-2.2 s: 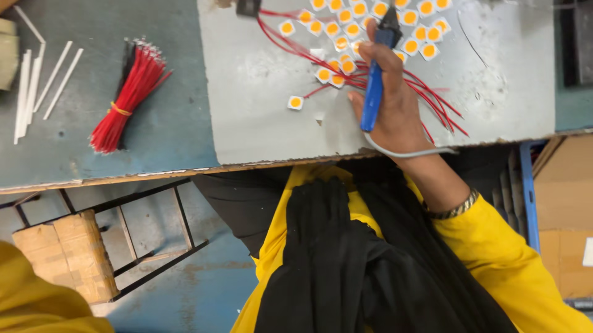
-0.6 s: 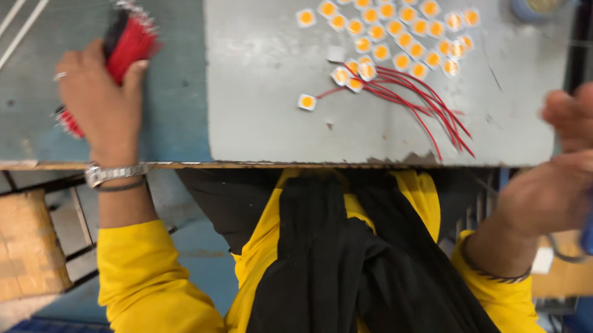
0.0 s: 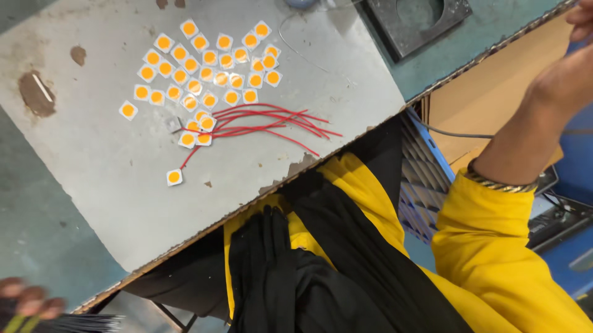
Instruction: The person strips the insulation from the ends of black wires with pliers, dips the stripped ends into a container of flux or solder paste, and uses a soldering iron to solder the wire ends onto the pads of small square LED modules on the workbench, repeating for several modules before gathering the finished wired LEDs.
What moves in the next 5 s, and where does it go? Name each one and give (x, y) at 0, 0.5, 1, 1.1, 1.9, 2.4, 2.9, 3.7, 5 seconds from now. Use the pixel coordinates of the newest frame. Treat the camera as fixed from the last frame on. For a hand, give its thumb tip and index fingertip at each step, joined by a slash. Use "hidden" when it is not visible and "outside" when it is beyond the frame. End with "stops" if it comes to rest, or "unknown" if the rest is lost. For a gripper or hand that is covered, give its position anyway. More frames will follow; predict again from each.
banded bundle of red and black wires: (37, 321) (143, 244) (141, 236) (144, 236) (162, 226) (165, 225) (173, 223) (219, 205) (218, 221)
bunch of LED modules with red wires: (232, 128) (232, 128) (215, 115) (219, 114) (211, 127) (234, 98) (262, 106) (236, 117) (236, 117)
left hand: outside (153, 235)/(164, 207) (151, 222)/(161, 198) (155, 222)/(165, 200) (167, 216)/(175, 198) (171, 218)/(175, 202) (170, 215)/(178, 198) (228, 198)/(225, 187) (226, 220)/(223, 222)
right hand: (556, 16)/(560, 12) outside (246, 127)/(240, 120) (248, 126)/(244, 121) (245, 135)/(227, 127) (273, 83)/(268, 70) (296, 96)/(292, 85) (219, 184)/(230, 181) (286, 125)/(276, 120)

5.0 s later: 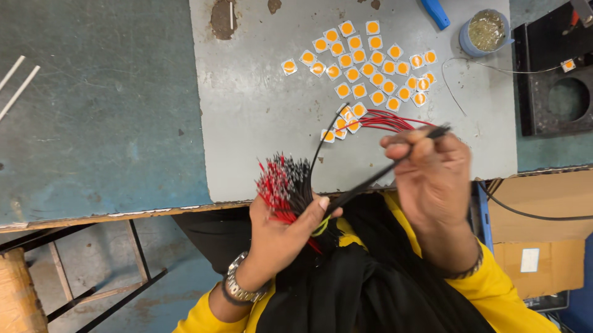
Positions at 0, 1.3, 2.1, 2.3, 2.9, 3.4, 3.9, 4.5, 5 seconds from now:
blue-handled cutting pliers: (435, 12) (435, 12) (435, 12) (435, 12) hidden hidden hidden (401, 216) (384, 223)
banded bundle of red and black wires: (296, 199) (111, 134) stops
small bunch of black wires: (385, 171) (452, 225) (418, 209) (385, 185) (341, 184) (200, 180) (294, 167) (345, 196) (344, 199)
single black wire: (322, 143) (143, 47) (143, 47) (143, 47) (143, 47) hidden hidden hidden hidden
left hand: (320, 201)/(316, 201) (430, 244)/(428, 227) (413, 222)/(413, 210) (383, 197)/(387, 198) (338, 195)/(346, 184) (199, 187)/(200, 181) (295, 171)/(292, 171) (359, 197)/(356, 196) (361, 199)/(363, 199)
right hand: (423, 147)/(415, 139) (450, 236)/(466, 205) (431, 211)/(440, 180) (397, 186)/(405, 146) (356, 179)/(349, 151) unknown

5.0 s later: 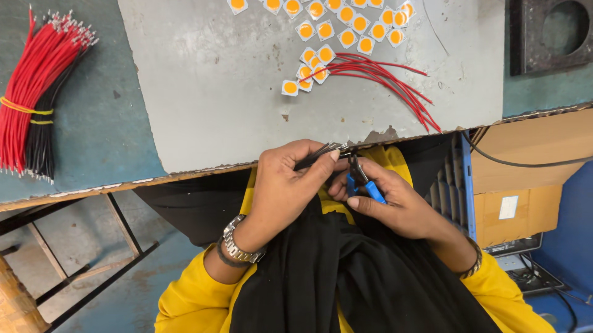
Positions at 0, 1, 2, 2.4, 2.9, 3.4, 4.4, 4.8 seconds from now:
blue-handled cutting pliers: (362, 179) (364, 182) (369, 185) (368, 185) (370, 186) stops
small bunch of black wires: (315, 156) (320, 165) (322, 169) (324, 171) stops
left hand: (333, 155)/(336, 156) (337, 166)/(340, 157) (336, 169)/(339, 156) (338, 171)/(342, 160) (339, 171)/(346, 163) (340, 171)/(345, 160) stops
right hand: (349, 202)/(335, 169) (354, 201)/(340, 182) (364, 202)/(346, 181) (361, 204)/(343, 180) (360, 206)/(346, 179) (362, 205)/(349, 186) (364, 203)/(347, 178) (364, 202)/(349, 178)

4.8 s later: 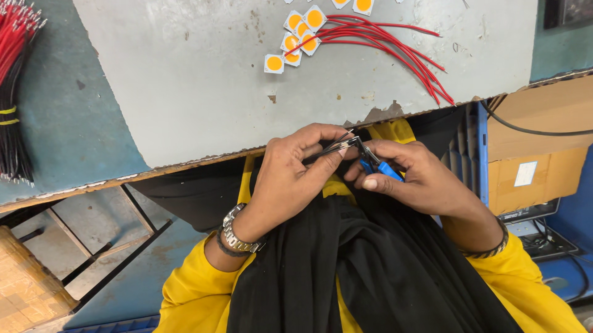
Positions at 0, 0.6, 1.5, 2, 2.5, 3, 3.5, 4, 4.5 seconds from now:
blue-handled cutting pliers: (374, 164) (373, 165) (376, 164) (377, 163) (390, 164) (386, 168) (382, 165) (381, 164) (405, 157)
small bunch of black wires: (324, 152) (324, 152) (329, 154) (329, 152) (338, 151) (334, 151) (336, 155) (335, 154) (307, 132)
left hand: (341, 153)/(346, 136) (339, 153)/(347, 139) (340, 156)/(347, 138) (343, 155)/(350, 139) (354, 152)/(356, 134) (345, 154)/(352, 140) (347, 155)/(355, 135) (344, 156)/(353, 135) (318, 136)/(316, 113)
right hand: (365, 183)/(348, 157) (361, 184)/(349, 160) (360, 184)/(353, 154) (363, 182)/(351, 155) (379, 185)/(365, 159) (375, 191)/(360, 160) (370, 184)/(357, 157) (368, 183)/(358, 157) (390, 171)/(378, 153)

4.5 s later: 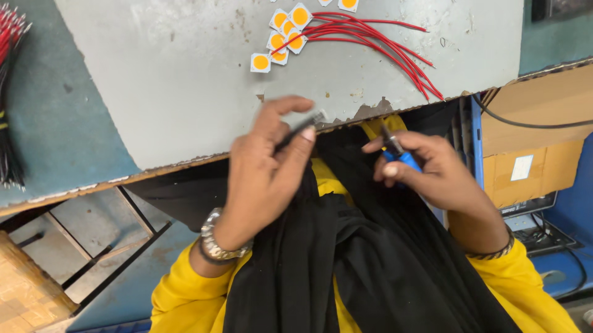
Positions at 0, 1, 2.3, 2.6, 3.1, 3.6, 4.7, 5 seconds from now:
blue-handled cutting pliers: (397, 154) (393, 171) (369, 163) (370, 156) stops
small bunch of black wires: (296, 131) (294, 155) (324, 155) (325, 150) (326, 149) (325, 149) (329, 151) (330, 151)
left hand: (308, 136)/(306, 113) (306, 151)/(302, 148) (335, 157)/(348, 141) (335, 151)/(346, 133) (337, 152)/(348, 133) (336, 149)/(343, 130) (341, 149)/(346, 131) (342, 149)/(347, 130)
right hand: (382, 169)/(370, 151) (414, 163)/(367, 147) (376, 171)/(352, 161) (374, 166)/(354, 152) (374, 164)/(354, 154) stops

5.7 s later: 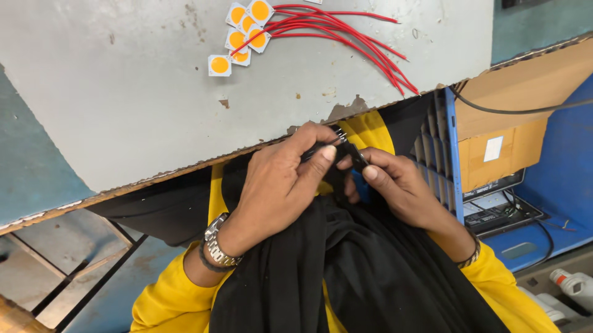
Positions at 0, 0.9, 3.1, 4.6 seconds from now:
blue-handled cutting pliers: (359, 165) (354, 162) hidden outside
small bunch of black wires: (320, 144) (314, 160) (277, 123) (223, 134)
left hand: (330, 153)/(332, 139) (328, 156)/(332, 141) (271, 137)/(289, 133) (225, 141)/(237, 127)
right hand: (364, 169)/(343, 167) (355, 170)/(336, 161) (338, 8)/outside (351, 148)/(326, 122)

